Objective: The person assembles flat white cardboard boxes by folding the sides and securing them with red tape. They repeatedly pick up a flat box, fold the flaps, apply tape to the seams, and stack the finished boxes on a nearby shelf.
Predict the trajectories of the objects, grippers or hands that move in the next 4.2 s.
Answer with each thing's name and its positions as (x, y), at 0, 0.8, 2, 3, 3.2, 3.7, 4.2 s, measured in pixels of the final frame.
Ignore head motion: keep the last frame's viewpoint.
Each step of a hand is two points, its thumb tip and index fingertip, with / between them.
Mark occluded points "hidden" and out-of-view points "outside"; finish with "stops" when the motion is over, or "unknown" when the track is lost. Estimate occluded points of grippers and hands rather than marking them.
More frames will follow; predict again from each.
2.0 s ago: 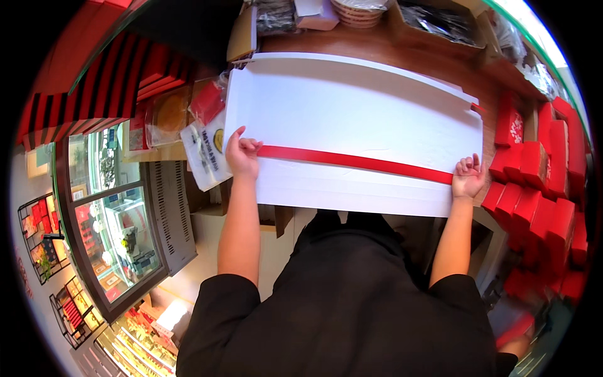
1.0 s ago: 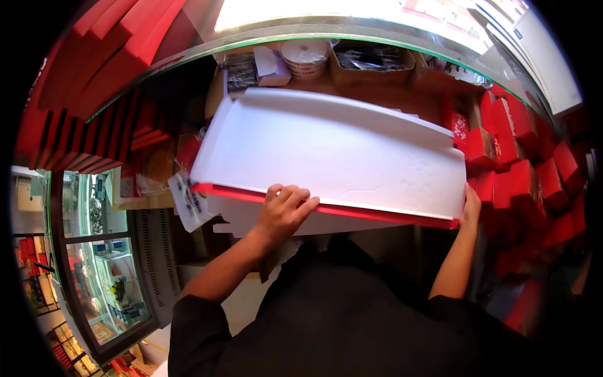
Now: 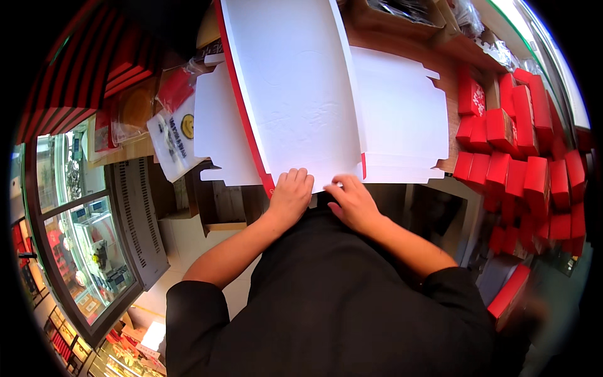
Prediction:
red and white cardboard box tray: (294, 80) (287, 66) (287, 67) (287, 62) (281, 55) (288, 56) (277, 62)
left hand: (305, 196)/(307, 182) (293, 176)/(294, 171) (273, 180)/(276, 173) (283, 150)/(277, 159) (282, 154)/(276, 158) (302, 166)/(308, 152) (289, 172)/(298, 166)
right hand: (335, 200)/(330, 186) (329, 163)/(327, 160) (345, 165)/(341, 159) (319, 143)/(327, 150) (328, 139)/(331, 144) (362, 163)/(356, 148) (352, 155)/(347, 151)

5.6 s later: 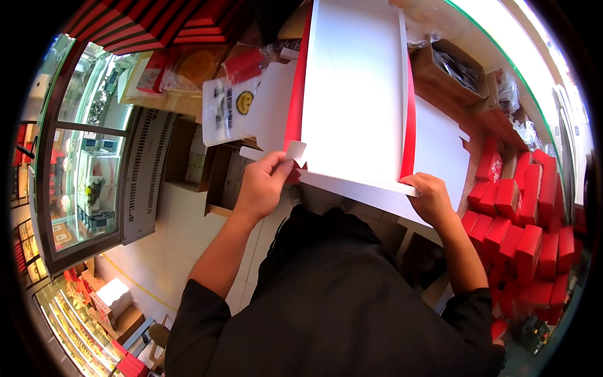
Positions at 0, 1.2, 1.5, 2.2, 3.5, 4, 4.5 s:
red and white cardboard box tray: (355, 83) (353, 95) (351, 95) (355, 103) (355, 99) stops
left hand: (290, 162)/(295, 164) (307, 178)/(307, 179) (303, 181)/(308, 181) (302, 197)/(310, 196) (307, 193)/(312, 191) (313, 199)/(311, 194) (326, 206)/(328, 199)
right hand: (408, 190)/(403, 183) (380, 187)/(378, 185) (380, 190)/(379, 189) (378, 205)/(375, 201) (379, 203)/(377, 199) (376, 204)/(378, 200) (378, 208)/(378, 204)

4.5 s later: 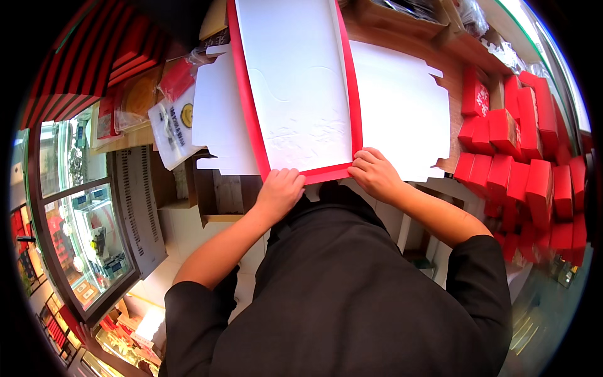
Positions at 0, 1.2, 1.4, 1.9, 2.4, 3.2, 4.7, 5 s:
red and white cardboard box tray: (297, 68) (311, 64) (311, 64) (323, 69) (323, 70) (321, 64) (286, 84) (283, 66)
left hand: (301, 190)/(299, 182) (319, 165)/(317, 163) (316, 161)/(314, 161) (315, 170)/(309, 159) (315, 172)/(314, 158) (317, 170)/(312, 165) (304, 170)/(306, 167) (303, 174)/(308, 167)
right hand: (356, 177)/(355, 173) (377, 151)/(374, 151) (372, 151)/(369, 150) (352, 156)/(346, 155) (334, 165)/(332, 161) (337, 163)/(334, 162) (338, 172)/(332, 158) (317, 171)/(316, 152)

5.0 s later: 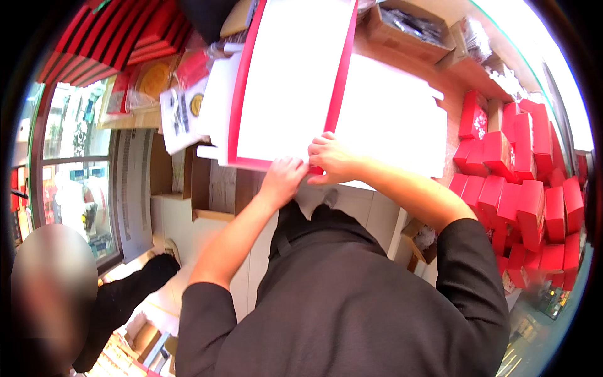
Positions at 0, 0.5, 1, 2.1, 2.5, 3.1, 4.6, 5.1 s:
red and white cardboard box tray: (294, 71) (316, 72) (361, 87) (356, 103) (336, 65) (330, 80) (335, 53) (335, 64)
left hand: (298, 176)/(303, 170) (298, 207)/(306, 203) (235, 135)/(231, 126) (346, 209)/(339, 198) (279, 126)/(274, 120) (278, 138)/(270, 133) (254, 131)/(269, 133) (266, 149)/(270, 145)
right hand: (312, 174)/(313, 156) (375, 57)/(364, 57) (352, 151)/(342, 141) (430, 182)/(428, 179) (371, 136)/(375, 130) (373, 147)/(379, 138) (417, 153)/(407, 148) (390, 161)/(386, 154)

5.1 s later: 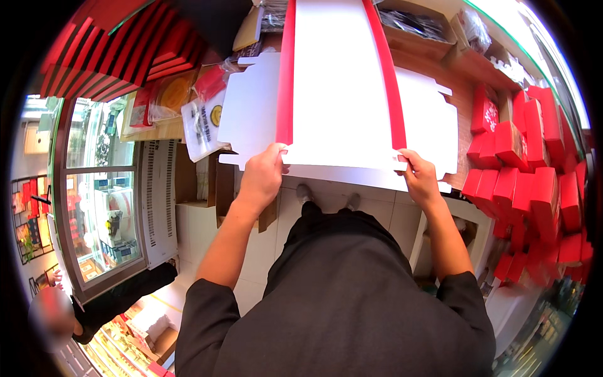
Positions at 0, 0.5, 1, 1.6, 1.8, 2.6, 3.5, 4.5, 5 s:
red and white cardboard box tray: (339, 71) (343, 81) (341, 83) (341, 88) (340, 85) (340, 76) (349, 85) (349, 87) (312, 76)
left hand: (282, 154)/(285, 150) (290, 178)/(295, 162) (302, 169)/(306, 167) (301, 173)/(306, 173) (302, 176)/(305, 176) (315, 163)/(318, 159) (346, 183)/(346, 174) (336, 186)/(332, 179) (304, 172)/(304, 169)
right hand: (402, 160)/(397, 152) (392, 177)/(387, 164) (383, 170)/(379, 166) (383, 173)/(381, 173) (380, 177)/(379, 176) (374, 163)/(366, 159) (360, 178)/(358, 174) (360, 178)/(358, 176) (336, 178)/(330, 174)

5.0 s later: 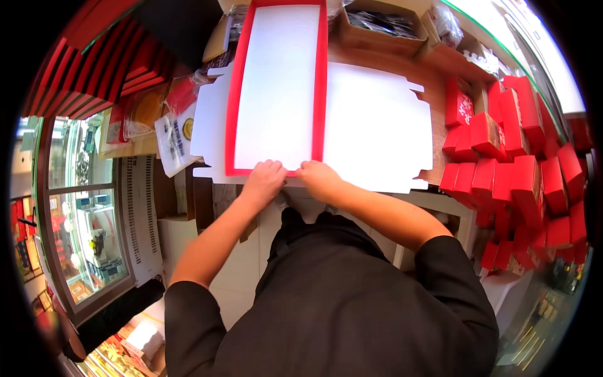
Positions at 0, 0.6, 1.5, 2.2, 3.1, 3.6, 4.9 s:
red and white cardboard box tray: (280, 83) (279, 95) (284, 85) (109, 132) hidden hidden hidden
left hand: (277, 181)/(277, 177) (278, 177)/(279, 175) (237, 159)/(232, 160) (194, 254)/(181, 248) unknown
right hand: (310, 183)/(304, 180) (318, 183)/(310, 172) (323, 149)/(323, 144) (277, 222)/(264, 179) unknown

